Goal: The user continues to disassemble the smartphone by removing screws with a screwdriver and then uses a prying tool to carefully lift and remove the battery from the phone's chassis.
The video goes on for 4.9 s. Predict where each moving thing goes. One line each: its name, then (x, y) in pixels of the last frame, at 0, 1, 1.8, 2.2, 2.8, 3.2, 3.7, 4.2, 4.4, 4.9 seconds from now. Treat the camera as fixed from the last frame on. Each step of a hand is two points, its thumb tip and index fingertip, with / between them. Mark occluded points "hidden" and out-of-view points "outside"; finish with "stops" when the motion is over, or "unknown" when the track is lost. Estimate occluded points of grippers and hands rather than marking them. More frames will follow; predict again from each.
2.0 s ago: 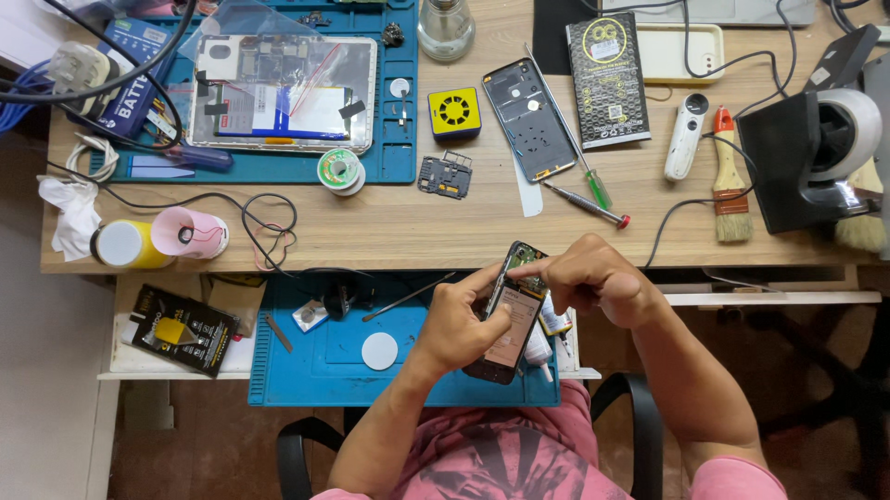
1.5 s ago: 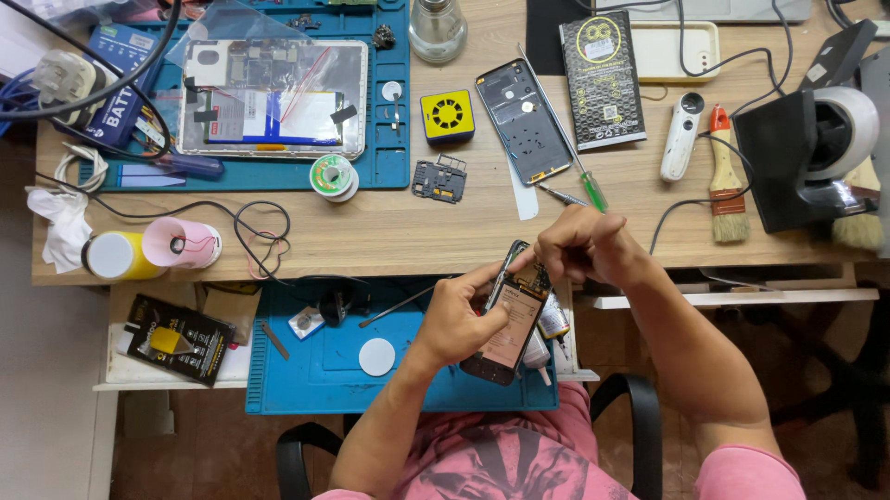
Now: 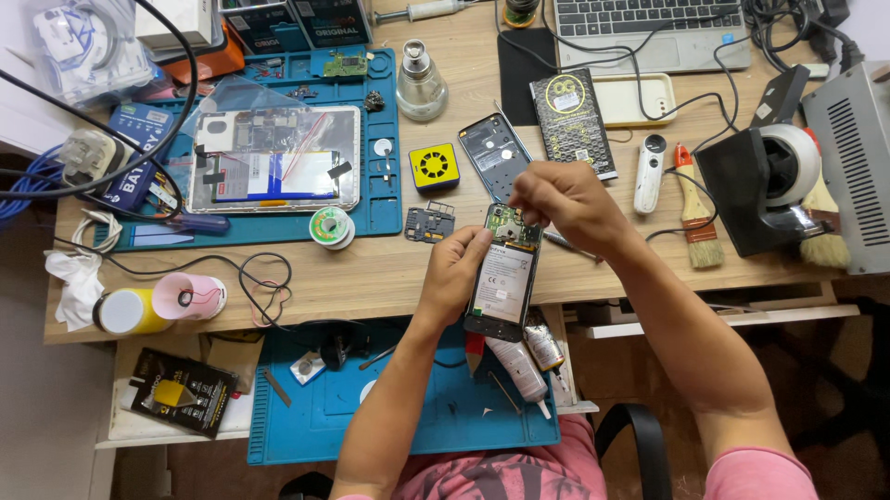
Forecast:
opened smartphone with exposed battery: (503, 274) (491, 292) (481, 330) (498, 343) (497, 367) (499, 371) (500, 370) (501, 368) (501, 368) (493, 352)
small green battery pull tab: (477, 311) (461, 331) (458, 377) (485, 398) (486, 421) (486, 426) (491, 426) (486, 422) (488, 424) (485, 407)
left hand: (486, 229)/(501, 239) (477, 248)/(491, 256) (457, 292)/(475, 292) (469, 314)/(482, 307) (494, 350)/(485, 315) (494, 352)/(486, 318) (498, 353)/(487, 316) (499, 352)/(490, 316) (499, 353)/(490, 315) (489, 337)/(478, 306)
right hand: (519, 180)/(516, 211) (511, 221)/(511, 221) (532, 203)/(530, 195) (526, 326)/(523, 277) (527, 349)/(521, 308) (528, 354)/(524, 311) (530, 355)/(525, 314) (531, 358)/(530, 316) (533, 356)/(529, 316) (523, 353)/(514, 315)

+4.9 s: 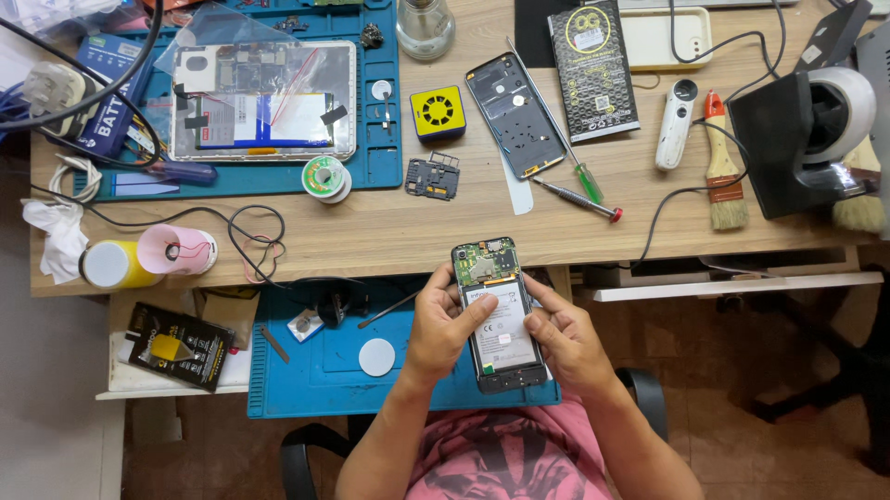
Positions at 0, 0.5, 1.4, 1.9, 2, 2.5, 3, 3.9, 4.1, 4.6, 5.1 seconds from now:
opened smartphone with exposed battery: (498, 314) (494, 303) (492, 300) (470, 269) (470, 270) (464, 262) (448, 263) (461, 263) stops
small green battery pull tab: (488, 369) (493, 360) (497, 358) (491, 317) (492, 316) (488, 311) (468, 317) hidden hidden hidden (481, 326)
left hand: (495, 299)/(483, 266) (491, 292)/(479, 252) (491, 289)/(475, 246) (453, 265)/(431, 240) (452, 267)/(431, 240) (456, 267)/(425, 232) (437, 260)/(487, 240) (453, 258)/(463, 245) stops
right hand: (529, 315)/(520, 277) (527, 305)/(537, 253) (528, 311)/(544, 259) (538, 308)/(527, 269) (538, 306)/(526, 266) (506, 334)/(541, 259) (457, 349)/(487, 306) (480, 324)/(472, 311) (479, 322)/(474, 321) (484, 330)/(481, 328) (485, 330)/(483, 330)

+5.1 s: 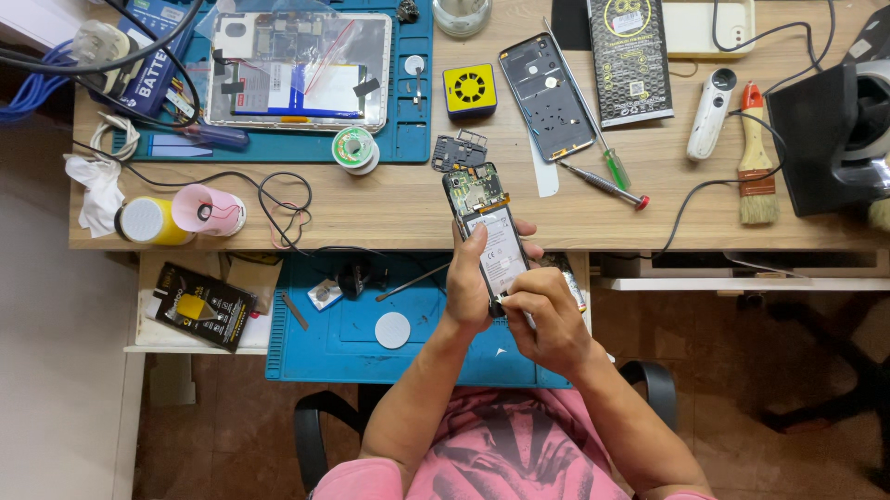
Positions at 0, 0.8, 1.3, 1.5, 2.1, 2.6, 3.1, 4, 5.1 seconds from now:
opened smartphone with exposed battery: (487, 239) (489, 237) (496, 240) (498, 242) (494, 241) (485, 240) (464, 268) (497, 261) (501, 260)
small green battery pull tab: (503, 294) hidden hidden hidden hidden (516, 298) (534, 256) hidden hidden
left hand: (480, 227)/(491, 219) (483, 229)/(493, 219) (488, 233)/(500, 221) (490, 234)/(502, 222) (489, 235)/(497, 218) (478, 237)/(491, 215) (498, 333)/(425, 251) (500, 243)/(492, 222) (505, 239)/(496, 219)
right hand: (507, 300)/(506, 298) (507, 302)/(506, 295) (511, 306)/(511, 304) (513, 307)/(512, 304) (514, 308)/(513, 305) (518, 307)/(513, 300) (529, 274)/(537, 240) (517, 210)/(514, 209) (515, 201)/(525, 204)

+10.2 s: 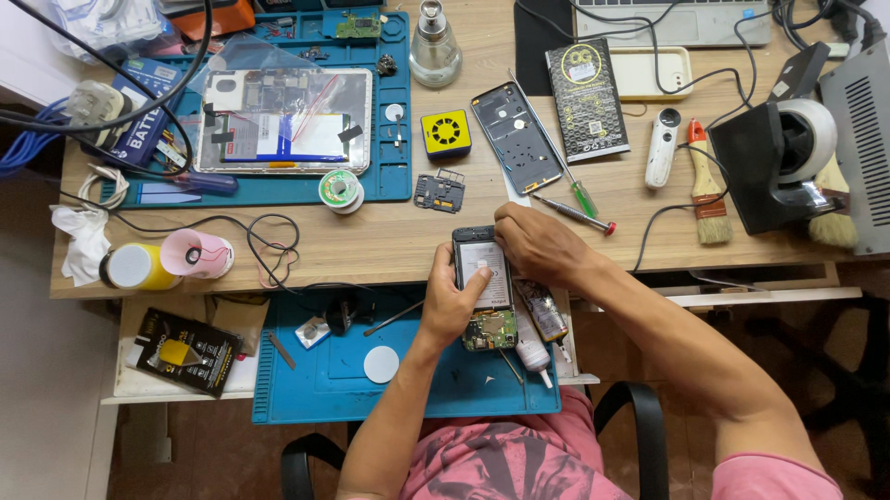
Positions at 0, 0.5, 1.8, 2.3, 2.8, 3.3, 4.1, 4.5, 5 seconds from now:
opened smartphone with exposed battery: (484, 287) (485, 286) (485, 286) (485, 287) (482, 284) (425, 294) (415, 287) (430, 280) (462, 272)
left hand: (486, 268)/(475, 249) (488, 265)/(476, 249) (488, 266)/(476, 247) (488, 267)/(477, 248) (485, 265)/(473, 246) (422, 274)/(411, 258) (411, 265)/(394, 250) (425, 258)/(409, 242) (451, 261)/(435, 236)
right hand: (495, 233)/(503, 234) (495, 232)/(501, 231) (497, 223)/(500, 220) (503, 212)/(508, 210) (527, 195)/(527, 195) (509, 229)/(503, 228) (456, 345)/(461, 352) (460, 343)/(470, 351) (523, 299)/(522, 267)

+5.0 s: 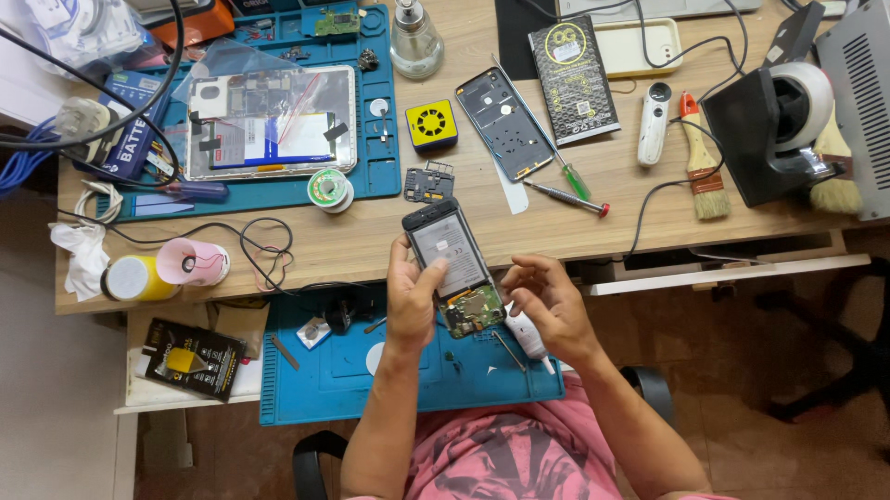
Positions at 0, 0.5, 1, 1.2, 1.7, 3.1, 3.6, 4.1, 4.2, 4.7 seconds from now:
opened smartphone with exposed battery: (453, 267) (481, 271) (478, 274) (466, 279) (405, 267) (386, 259) (426, 270) (481, 278) stops
thin metal prying tool: (377, 324) (377, 324) (377, 324) (377, 324) hidden (382, 335) (617, 279) (592, 252) (586, 249) (583, 244)
left hand: (441, 257)/(425, 233) (465, 283)/(457, 240) (455, 267)/(452, 247) (437, 262)/(435, 248) (385, 269)/(368, 245) (366, 262)/(342, 234) (425, 266)/(396, 238) (462, 262)/(452, 246) stops
right hand: (517, 291)/(514, 258) (520, 285)/(511, 250) (522, 284)/(508, 253) (528, 284)/(509, 262) (483, 315)/(478, 299) (413, 324)/(400, 331) (628, 277)/(632, 272) (581, 258)/(596, 252) (582, 256)/(596, 248) (604, 256)/(600, 221)

